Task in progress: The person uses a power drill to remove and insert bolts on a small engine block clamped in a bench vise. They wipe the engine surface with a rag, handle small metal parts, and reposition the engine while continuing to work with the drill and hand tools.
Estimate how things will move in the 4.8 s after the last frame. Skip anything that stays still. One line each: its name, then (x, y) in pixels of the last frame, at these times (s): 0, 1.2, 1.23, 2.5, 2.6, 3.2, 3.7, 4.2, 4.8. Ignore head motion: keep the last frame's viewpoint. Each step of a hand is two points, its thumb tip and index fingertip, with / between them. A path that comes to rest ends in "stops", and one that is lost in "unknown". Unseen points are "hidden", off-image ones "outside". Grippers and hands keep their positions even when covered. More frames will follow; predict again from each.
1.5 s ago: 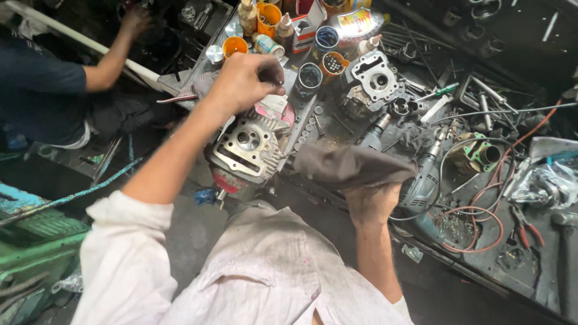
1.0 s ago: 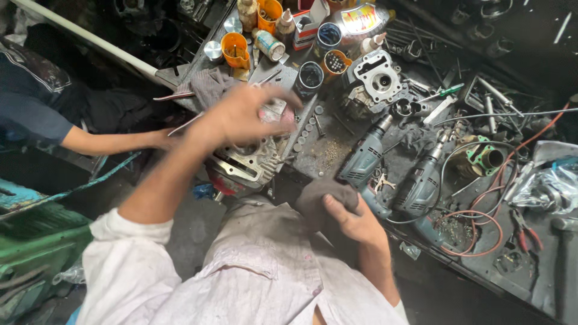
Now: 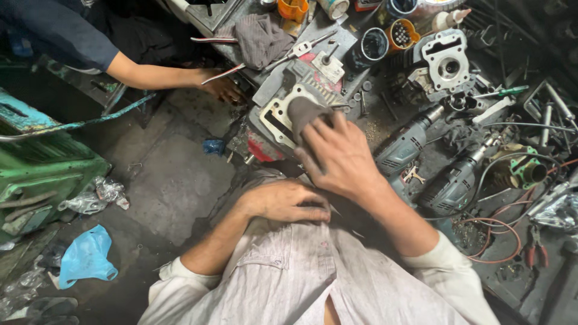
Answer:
dark brown rag: (307, 116) (352, 129) (356, 123) (346, 210) (365, 188) (364, 138) (389, 171) (414, 191) (363, 182)
left hand: (326, 220)/(325, 215) (308, 214)/(310, 206) (304, 212)/(307, 206) (302, 213)/(306, 193) (310, 211)/(316, 194) (331, 214)/(337, 204) (278, 184)/(283, 176) (218, 128)/(228, 125) (274, 136)/(274, 123)
right hand: (308, 155)/(310, 130) (373, 157)/(354, 131) (374, 151)/(350, 127) (385, 222)/(380, 215) (373, 184)/(364, 171) (357, 121)/(343, 109) (403, 172)/(394, 145) (413, 205)/(404, 167) (372, 204)/(343, 184)

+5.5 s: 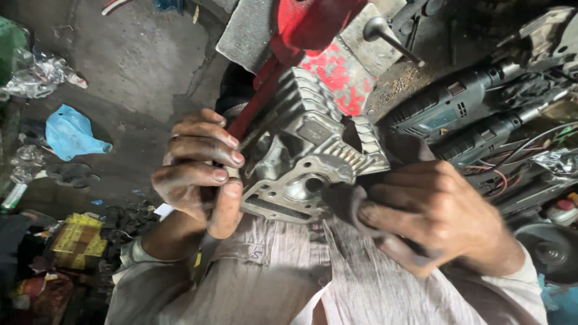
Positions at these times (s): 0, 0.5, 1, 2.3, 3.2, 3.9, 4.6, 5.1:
dark brown rag: (375, 203) (369, 217) (347, 193) (356, 99) (378, 145) (449, 115) hidden hidden
left hand: (237, 178)/(211, 174) (228, 157)/(203, 143) (199, 111)/(179, 97) (234, 54)/(222, 48) (245, 70)/(235, 61) (201, 32)/(200, 38) (211, 98)/(237, 69) (261, 163)/(270, 146)
right hand: (388, 234)/(370, 207) (408, 256)/(370, 229) (343, 215)/(338, 195) (389, 114)/(352, 88) (376, 134)/(355, 109) (473, 141)/(521, 134) (445, 129)/(454, 118) (454, 104)/(473, 89)

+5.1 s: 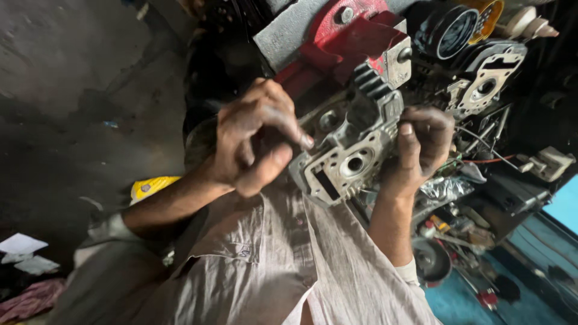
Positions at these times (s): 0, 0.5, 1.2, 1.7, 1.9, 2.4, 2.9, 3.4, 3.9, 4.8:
small dark metal sleeve: hidden hidden hidden hidden hidden (155, 94) (104, 47) (253, 75) (290, 83) (283, 89)
left hand: (284, 150)/(294, 135) (263, 171)/(255, 158) (246, 148)/(238, 134) (177, 41)/(176, 9) (214, 98)/(190, 58) (165, 95)/(142, 81) (113, 43)/(84, 25) (245, 79)/(228, 46) (287, 91)/(285, 76) (277, 96)/(271, 85)
right hand: (408, 128)/(418, 120) (389, 164)/(389, 155) (376, 170)/(399, 138) (388, 103)/(392, 102) (380, 6)/(394, 6) outside (329, 3)/outside (336, 78)/(351, 59) (317, 68)/(322, 61) (323, 81)/(329, 80)

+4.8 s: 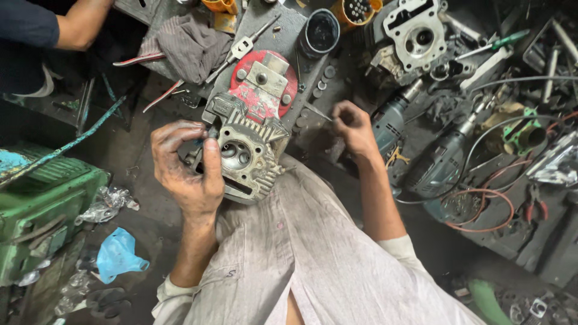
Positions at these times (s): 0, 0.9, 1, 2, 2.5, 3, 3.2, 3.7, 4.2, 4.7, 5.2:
steel engine valve: (322, 114) (318, 158) (316, 158) (275, 138) (279, 154) hidden hidden hidden hidden hidden hidden
left hand: (212, 140)/(197, 133) (286, 168)/(285, 145) (304, 165)/(298, 147) (196, 166)/(204, 166) (194, 178)/(202, 178) (186, 168)/(209, 154) (190, 158)/(209, 148) (197, 152)/(205, 152) (201, 150)/(208, 152) stops
right hand: (328, 121)/(333, 118) (342, 154)/(345, 147) (332, 153)/(333, 144) (292, 147)/(286, 138) (267, 168)/(265, 165) (352, 96)/(361, 102) (327, 113)/(334, 112) (334, 110)/(336, 99) (321, 96)/(327, 82) (324, 91)/(329, 81) (319, 95)/(330, 90)

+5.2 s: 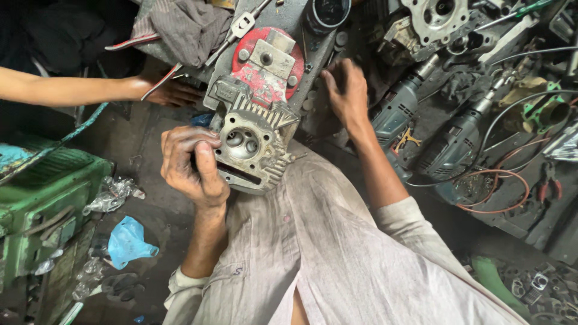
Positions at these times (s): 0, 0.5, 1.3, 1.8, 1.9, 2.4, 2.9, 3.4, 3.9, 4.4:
steel engine valve: hidden (374, 74) (287, 100) (273, 115) (274, 116) (270, 115) (266, 110) hidden hidden hidden
left hand: (206, 141)/(213, 144) (209, 139)/(218, 142) (239, 114)/(246, 120) (243, 114)/(247, 120) (242, 115)/(245, 119) (241, 113)/(247, 117) (239, 108)/(243, 107) (242, 137)/(232, 114) (225, 197)/(195, 179) (273, 147)/(260, 133)
right hand: (324, 76)/(335, 70) (372, 79)/(375, 64) (289, 98)/(298, 90) (301, 125)/(278, 117) (307, 129)/(279, 121) (306, 144)/(271, 122) (302, 146)/(271, 116) (300, 144)/(285, 130) (283, 175)/(292, 132) (329, 79)/(330, 71)

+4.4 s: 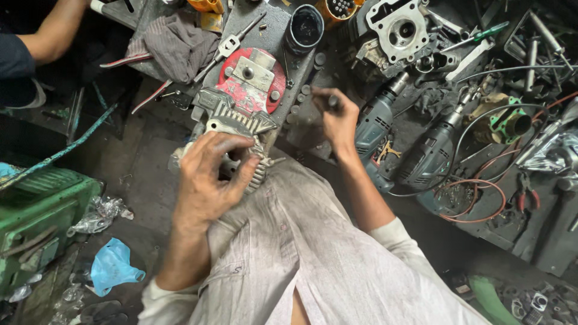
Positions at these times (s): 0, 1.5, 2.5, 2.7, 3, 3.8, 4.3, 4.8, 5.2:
steel engine valve: hidden hidden (306, 137) (296, 138) (293, 133) (273, 114) (281, 125) hidden hidden
left hand: (257, 156)/(243, 142) (260, 166)/(244, 158) (281, 155)/(269, 133) (279, 149)/(267, 136) (276, 149)/(260, 137) (229, 142)/(211, 141) (242, 135)/(222, 135) (225, 141)/(209, 143) (209, 152)/(192, 154)
right hand: (313, 97)/(314, 89) (321, 81)/(326, 72) (325, 139)/(332, 121) (317, 137)/(320, 117) (322, 138)/(323, 108) (283, 120)/(285, 109) (291, 130)/(285, 120) (322, 105)/(328, 98) (342, 86)/(344, 72)

